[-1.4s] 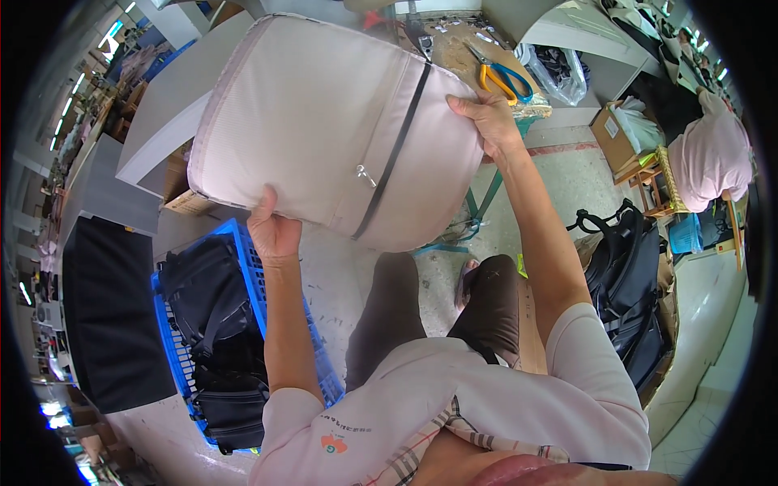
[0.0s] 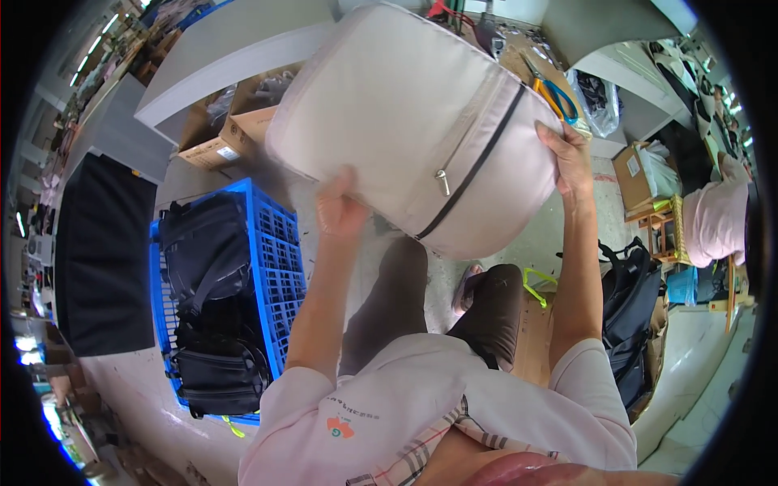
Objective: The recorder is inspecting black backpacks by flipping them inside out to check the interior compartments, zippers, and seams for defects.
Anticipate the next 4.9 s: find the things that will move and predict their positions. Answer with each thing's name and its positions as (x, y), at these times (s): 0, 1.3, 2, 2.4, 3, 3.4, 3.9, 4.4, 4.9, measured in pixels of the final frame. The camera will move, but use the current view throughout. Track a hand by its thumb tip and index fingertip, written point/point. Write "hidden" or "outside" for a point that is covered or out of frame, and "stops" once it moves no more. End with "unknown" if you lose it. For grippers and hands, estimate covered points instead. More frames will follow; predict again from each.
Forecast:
black backpack panel with pale lining: (413, 134) (220, 355) hidden hidden hidden hidden (218, 380) stops
black backpack panel with pale lining: hidden hidden (602, 400) (600, 398) (588, 398) (439, 269) (369, 219) (365, 127) (366, 112)
left hand: (340, 173)/(342, 152) (219, 403)/(212, 396) (343, 264)/(350, 252) (355, 287)/(364, 276) (492, 217)/(498, 244) (316, 234)/(333, 229) (210, 221)/(222, 193) (243, 105)/(236, 80) (264, 77)/(255, 51)
right hand: (540, 129)/(538, 120) (506, 282)/(513, 260) (579, 408)/(596, 414) (593, 427)/(608, 424) (554, 456)/(580, 425) (413, 406)/(423, 380) (518, 232)/(528, 164) (474, 113)/(473, 115) (484, 107)/(480, 111)

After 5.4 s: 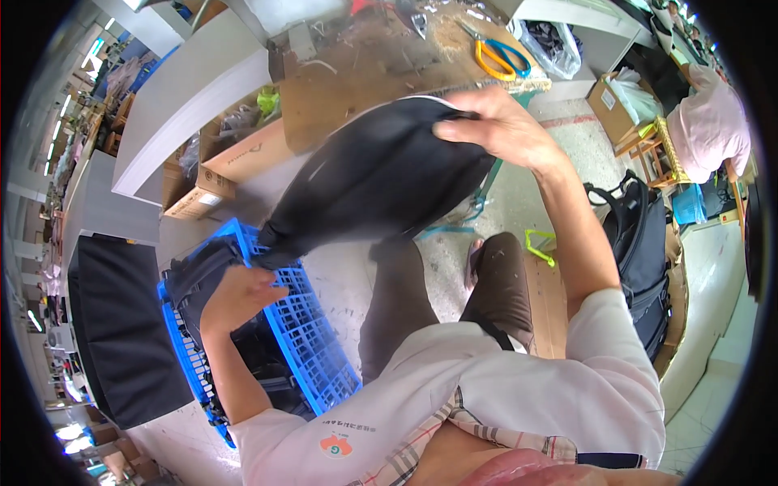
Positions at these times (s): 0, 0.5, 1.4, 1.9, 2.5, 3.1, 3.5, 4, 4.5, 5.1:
black backpack panel with pale lining: (377, 176) (349, 160) (359, 148) (235, 294) (365, 181) (377, 141) (382, 138) (394, 146) (364, 286) (255, 271)
left hand: (278, 284)/(269, 271) (269, 177)/(263, 157) (280, 156)/(274, 132) (207, 274)/(185, 268) (240, 175)/(231, 158) (248, 118)/(239, 111) (264, 113)/(253, 107) (276, 121)/(267, 115) (317, 277)/(298, 255) (221, 360)/(213, 312)
right hand: (438, 133)/(429, 123) (419, 130)/(430, 102) (428, 129)/(432, 133) (326, 354)/(311, 283) (447, 163)/(435, 154) (443, 90)/(438, 90) (455, 91)/(452, 92) (475, 111)/(471, 113) (338, 222)/(342, 199) (407, 270)/(405, 260)

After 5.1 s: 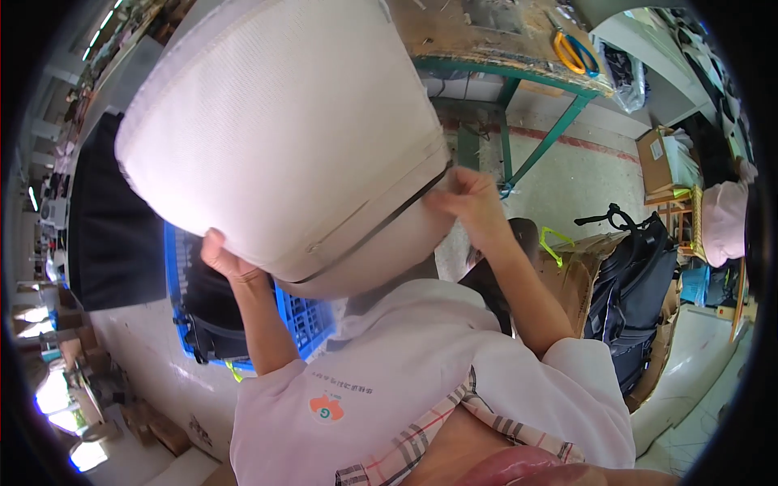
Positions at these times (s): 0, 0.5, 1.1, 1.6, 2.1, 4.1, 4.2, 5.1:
black backpack panel with pale lining: (286, 146) (403, 51) (424, 46) (416, 52) (413, 47) hidden hidden hidden
black backpack panel with pale lining: (632, 279) (632, 279) (632, 279) (632, 279) (632, 279) (632, 279) (632, 279) (638, 363)
left hand: (213, 234)/(222, 187) (326, 114)/(325, 81) (356, 100)/(357, 71) (345, 105)/(344, 78) (352, 96)/(349, 68) (292, 215)/(289, 195) (338, 191)/(334, 174) (511, 191)/(508, 190)
right hand: (433, 198)/(433, 188) (514, 60)/(515, 56) (525, 55)/(524, 49) (520, 41)/(524, 34) (526, 34)/(531, 28) (600, 350)/(608, 348) (597, 360)/(596, 363) (642, 412)/(652, 405)

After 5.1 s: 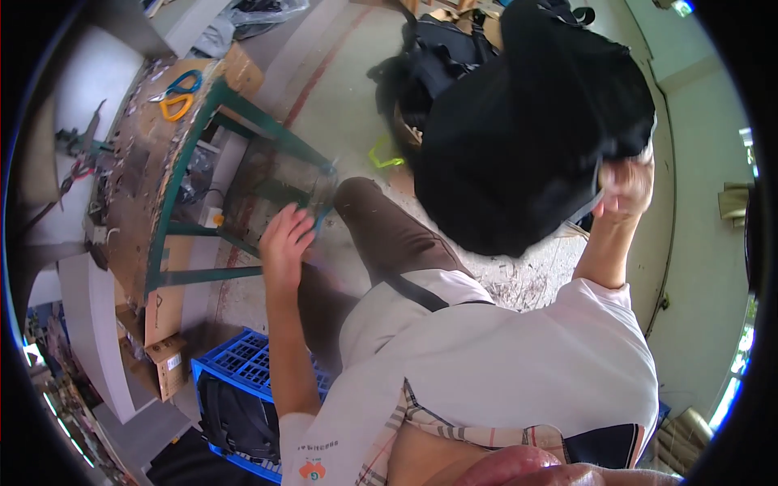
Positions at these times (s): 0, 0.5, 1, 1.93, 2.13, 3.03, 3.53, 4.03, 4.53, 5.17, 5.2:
black backpack panel with pale lining: (529, 140) (365, 223) (182, 255) (190, 243) (208, 250) (186, 235) (200, 268) (182, 372) (199, 255) (201, 222) (201, 223)
left hand: (282, 218)/(289, 210) (256, 230)/(260, 205) (148, 367)/(142, 350) (186, 357)/(180, 353) (180, 356)/(153, 352) (124, 305)/(123, 298) (150, 350)/(137, 338) (155, 411)/(147, 421) (130, 340)/(124, 337) (112, 290)/(107, 286) (112, 291)/(107, 287)
right hand: (598, 173)/(597, 152) (427, 321)/(415, 280) (164, 198)/(164, 194) (161, 151)/(161, 155) (128, 264)/(137, 249) (161, 210)/(168, 205) (194, 225)/(204, 213) (227, 362)/(197, 347) (170, 222)/(173, 217) (171, 174)/(180, 167) (170, 175)/(179, 167)

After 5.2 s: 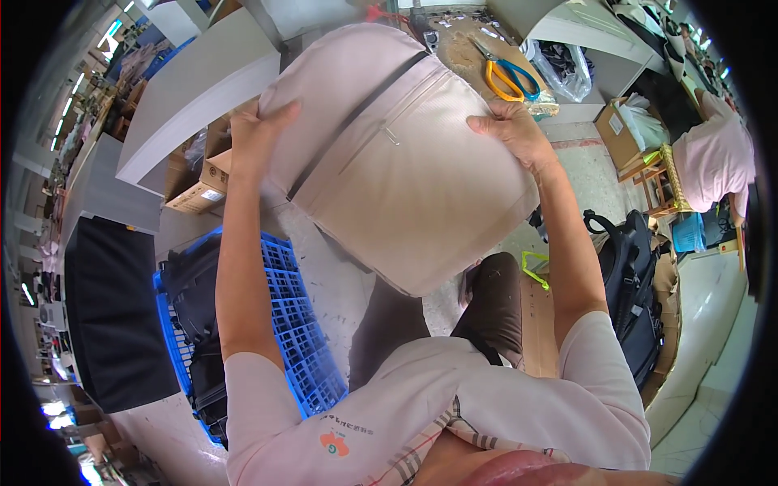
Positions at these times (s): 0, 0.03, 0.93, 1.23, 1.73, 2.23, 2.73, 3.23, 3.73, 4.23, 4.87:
black backpack panel with pale lining: (399, 158) (397, 158) (384, 220) (306, 275) (246, 253) (349, 137) (366, 138) (357, 137) (320, 248) (266, 365) hidden
left hand: (298, 107)/(290, 97) (297, 108)/(288, 98) (368, 186)/(338, 108) (245, 299)/(242, 272) (173, 320)/(166, 286) (282, 192)/(277, 171) (301, 190)/(294, 170) (296, 189)/(295, 173) (284, 265)/(321, 251) (236, 388)/(227, 375) (254, 285)/(260, 279)
right hand: (469, 123)/(472, 125) (468, 123)/(471, 124) (413, 202)/(411, 186) (401, 179)/(410, 162) (389, 296)/(383, 281) (466, 123)/(466, 122) (478, 129)/(478, 126) (462, 103)/(463, 101) (393, 264)/(385, 246) (326, 391)/(292, 377) (613, 349)/(621, 346)

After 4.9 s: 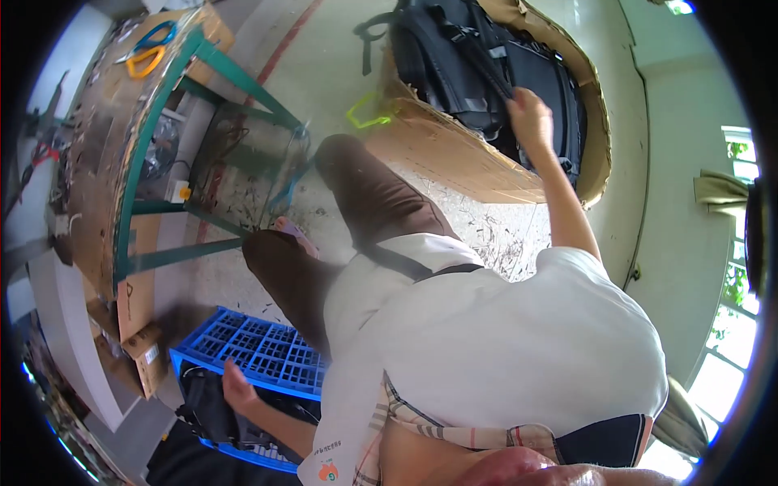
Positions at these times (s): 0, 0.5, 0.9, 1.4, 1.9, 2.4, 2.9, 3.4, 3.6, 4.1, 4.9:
black backpack panel with pale lining: (545, 97) (532, 113) (569, 125) (429, 306) (124, 325) (90, 302) (104, 286) (93, 315) (113, 279) (108, 254) (126, 439)
left hand: (226, 380)/(224, 371) (271, 318)/(256, 303) (266, 237)/(253, 220) (181, 161)/(180, 136) (104, 372)/(96, 364) (75, 351)/(72, 352) (148, 376)/(141, 369) (111, 341)/(99, 332) (100, 326)/(95, 318) (89, 297)/(86, 290) (119, 439)/(109, 446)
right hand: (506, 106)/(511, 96) (549, 151)/(567, 168) (619, 139)/(624, 121) (541, 338)/(504, 305) (126, 213)/(120, 188) (95, 178)/(98, 160) (112, 166)/(103, 148) (94, 226)/(73, 164) (143, 203)/(146, 190) (132, 189)/(138, 180) (208, 353)/(162, 342)

